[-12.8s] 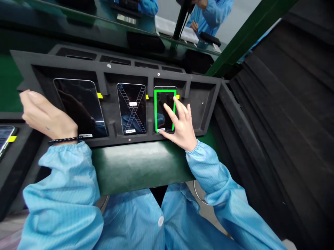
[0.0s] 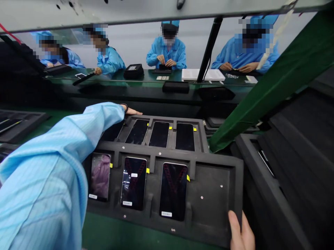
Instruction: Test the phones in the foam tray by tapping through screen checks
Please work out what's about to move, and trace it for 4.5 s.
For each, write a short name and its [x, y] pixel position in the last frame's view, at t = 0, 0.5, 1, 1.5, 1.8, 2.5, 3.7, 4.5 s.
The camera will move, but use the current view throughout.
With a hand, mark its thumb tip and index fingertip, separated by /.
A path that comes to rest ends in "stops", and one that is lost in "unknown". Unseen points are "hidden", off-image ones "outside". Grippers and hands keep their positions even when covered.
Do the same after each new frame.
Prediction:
black foam tray with three phones: [157, 191] [153, 191] [147, 195] [128, 200] stops
right hand: [230, 208]/[227, 201] [229, 207]/[225, 199] [230, 218]/[236, 203] [176, 218]/[187, 196] [171, 214]/[180, 195] [174, 198]/[175, 181] [156, 191]/[157, 173] [171, 239]/[169, 218]

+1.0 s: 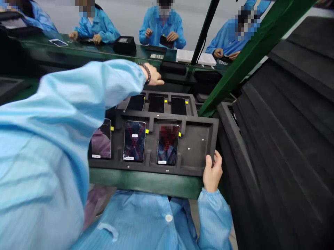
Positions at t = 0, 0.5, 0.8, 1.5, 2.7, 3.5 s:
black foam tray with three phones: [151, 142] [138, 142] stops
left hand: [169, 73]/[161, 72] [138, 149]/[121, 130] [146, 144]/[121, 128] [109, 159]/[112, 146] [104, 159]/[107, 147] [98, 162]/[104, 149]
right hand: [208, 155]/[213, 150] [172, 157]/[180, 144] [169, 155]/[175, 144] [172, 142]/[172, 134] [159, 138]/[158, 128] [169, 167]/[167, 157]

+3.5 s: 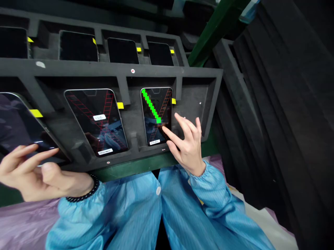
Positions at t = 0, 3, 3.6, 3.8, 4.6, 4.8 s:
black foam tray with three phones: [110, 118] [110, 118] [110, 118] [70, 116] [76, 116] [78, 116]
right hand: [168, 140]/[163, 128] [117, 115]/[111, 94] [114, 116]/[108, 98] [110, 134]/[103, 119] [86, 119]/[74, 100] [82, 113]/[71, 98]

